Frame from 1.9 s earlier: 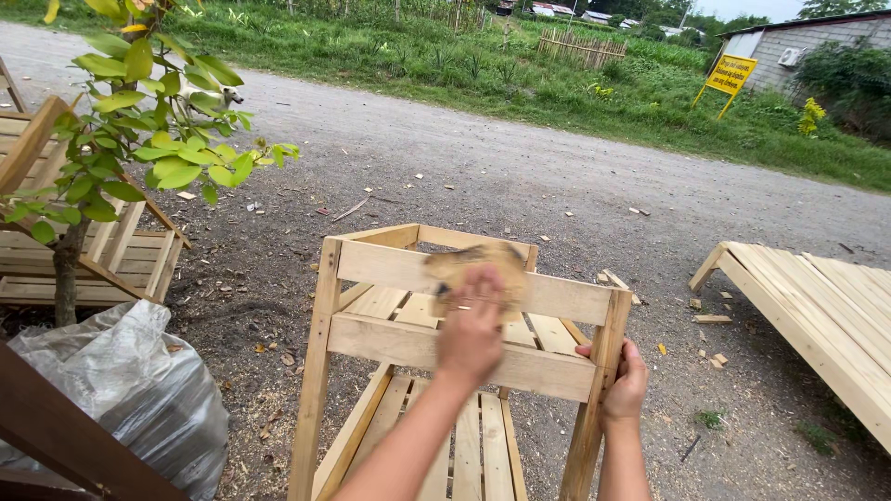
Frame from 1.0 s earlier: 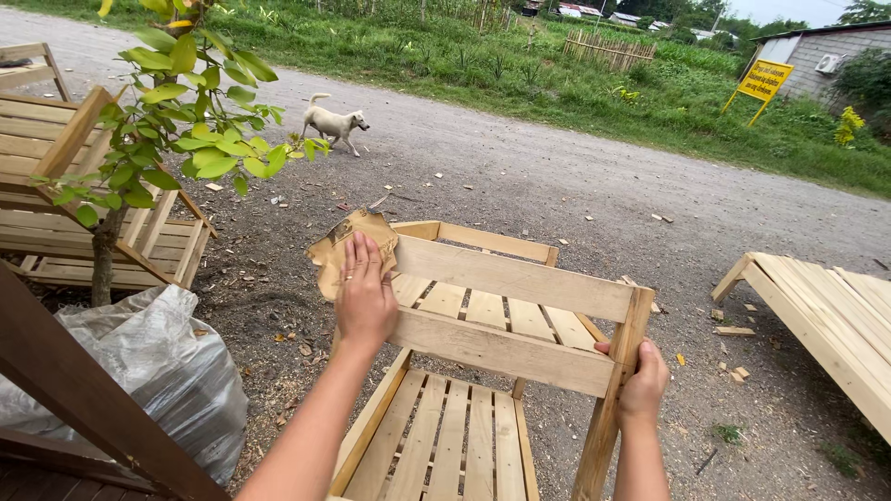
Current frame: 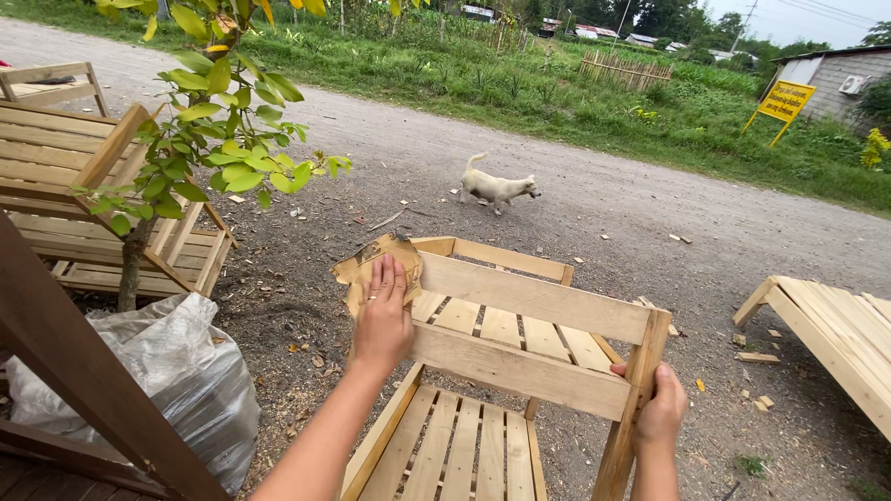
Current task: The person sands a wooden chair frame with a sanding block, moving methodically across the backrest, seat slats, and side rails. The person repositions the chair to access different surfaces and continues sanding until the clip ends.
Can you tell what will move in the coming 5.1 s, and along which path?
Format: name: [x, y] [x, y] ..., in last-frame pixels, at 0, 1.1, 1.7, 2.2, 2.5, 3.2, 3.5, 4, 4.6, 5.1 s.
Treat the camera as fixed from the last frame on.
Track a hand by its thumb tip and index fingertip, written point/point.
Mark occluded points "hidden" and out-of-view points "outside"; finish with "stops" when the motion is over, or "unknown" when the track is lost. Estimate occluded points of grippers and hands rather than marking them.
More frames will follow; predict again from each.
tan sandpaper sheet: [379, 270] [370, 245] [340, 327] [380, 352] [425, 342] [459, 377] [500, 404] [538, 479] outside outside
slatted wooden chair frame: [494, 376] [466, 379] [448, 383] [453, 387] [447, 385] [426, 435] [433, 455] [410, 481] [420, 490] outside
left hand: [398, 303]/[400, 261] [382, 265]/[385, 249] [347, 365]/[361, 323] [379, 379]/[392, 338] [431, 358]/[445, 334] [356, 328]/[323, 306] [328, 381]/[334, 404] [316, 415]/[326, 429] outside outside
right hand: [664, 367]/[630, 364] [632, 371]/[629, 360] [445, 344]/[444, 337] [444, 345]/[442, 338] [448, 366]/[460, 324] [476, 394]/[492, 408] [492, 424]/[502, 382] outside/[506, 485] outside outside

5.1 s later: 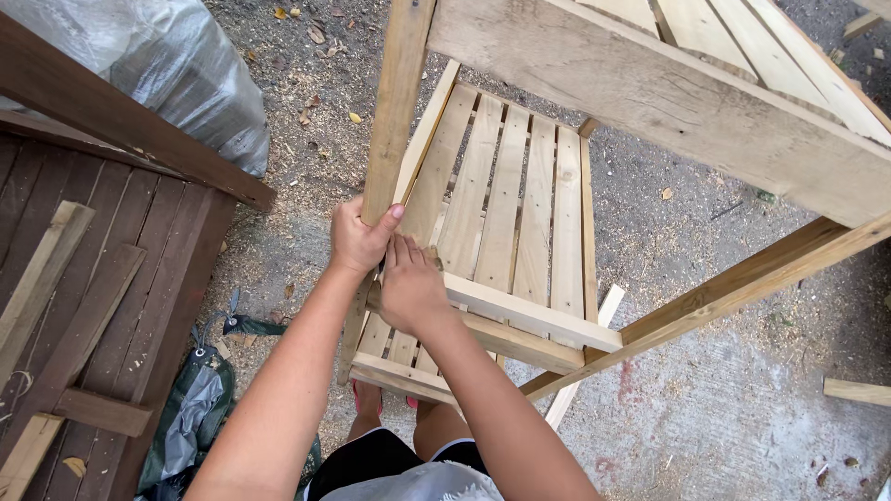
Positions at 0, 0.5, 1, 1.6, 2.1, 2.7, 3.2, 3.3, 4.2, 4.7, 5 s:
tan sandpaper sheet: [422, 262] [427, 249] [474, 279] [474, 252] [490, 264] [497, 244] [488, 255] [556, 274] [480, 232] [559, 261] [558, 244]
slatted wooden chair frame: [515, 209] [517, 210] [507, 211] [499, 204] [504, 208] [505, 198] [510, 189] [508, 186] [511, 180] [534, 158] [534, 158]
left hand: [406, 203]/[395, 209] [404, 197]/[390, 200] [403, 194]/[386, 198] [400, 164]/[386, 165] [395, 162]/[381, 166] [472, 223]/[462, 225] [460, 230]/[449, 235] [459, 229]/[451, 236] [477, 206]/[483, 190] [523, 169]/[542, 108] [572, 92]/outside
right hand: [396, 298]/[400, 248] [407, 296]/[407, 243] [449, 310]/[449, 254] [454, 288]/[463, 235] [481, 288]/[482, 262] [475, 285]/[488, 235] [460, 286]/[468, 244] [508, 295]/[527, 258] [438, 263]/[459, 227] [548, 251]/[550, 255] [546, 240]/[556, 255]

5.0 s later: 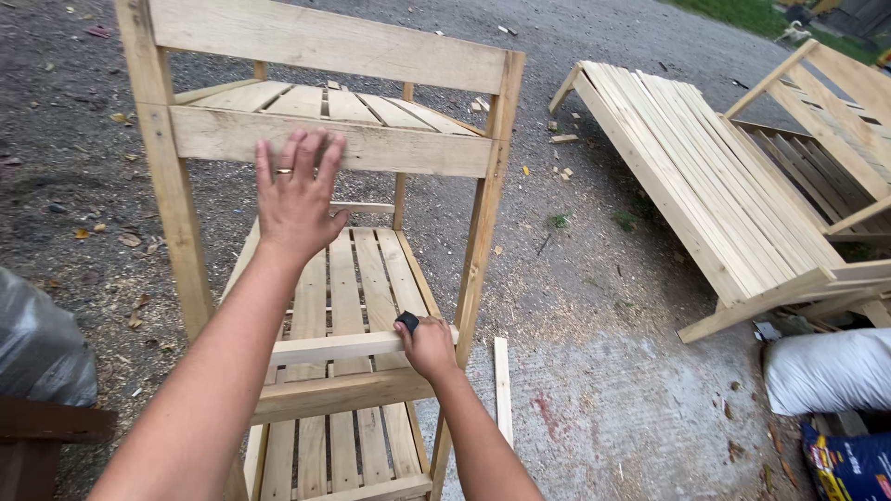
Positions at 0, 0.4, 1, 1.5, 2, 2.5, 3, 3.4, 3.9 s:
tan sandpaper sheet: [408, 321] [483, 248] [485, 178] [513, 185] [520, 146] [523, 102] [514, 91] [459, 190] [423, 180]
left hand: [347, 211]/[337, 136] [292, 165]/[299, 131] [285, 178]/[301, 151] [280, 182]/[298, 153] [279, 182]/[294, 158] [281, 185]/[293, 160] [281, 182]/[293, 157] [290, 179]/[300, 157] [291, 185]/[311, 149]
right hand: [396, 323]/[412, 331] [475, 261]/[472, 253] [425, 195]/[453, 155] [450, 187]/[485, 150] [503, 143]/[546, 118] [477, 131]/[513, 88] [483, 126]/[515, 83] [390, 206]/[428, 172] [357, 205]/[381, 162]

